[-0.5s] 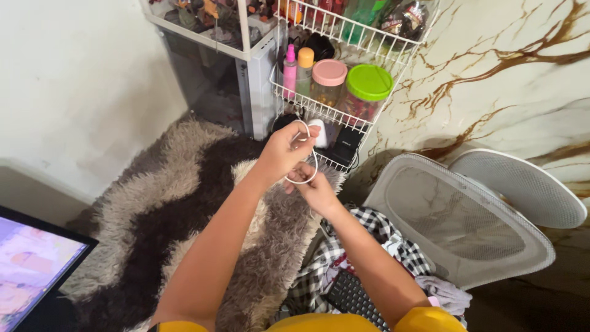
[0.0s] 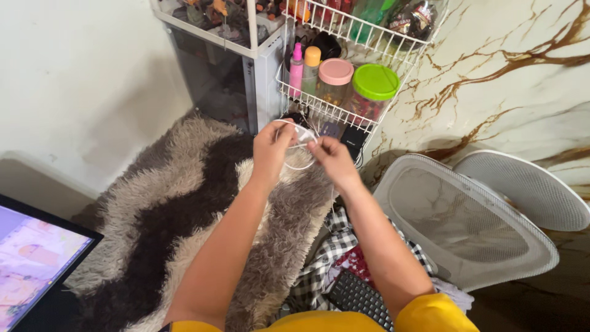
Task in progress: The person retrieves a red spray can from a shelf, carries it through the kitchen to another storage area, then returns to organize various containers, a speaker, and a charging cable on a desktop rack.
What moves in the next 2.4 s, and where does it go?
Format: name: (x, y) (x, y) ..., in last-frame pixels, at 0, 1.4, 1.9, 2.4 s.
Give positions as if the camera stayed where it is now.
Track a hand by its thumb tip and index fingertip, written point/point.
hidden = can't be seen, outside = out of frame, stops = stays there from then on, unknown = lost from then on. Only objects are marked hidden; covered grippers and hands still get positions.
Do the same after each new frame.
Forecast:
white charger with cable: (299, 141) (285, 139) (275, 137) hidden
left hand: (292, 129)/(295, 127) (267, 92)/(279, 98) (253, 93)/(261, 88) (284, 138)/(271, 155)
right hand: (310, 143)/(310, 150) (316, 167)/(310, 163) (294, 159)/(284, 164) (272, 169)/(276, 152)

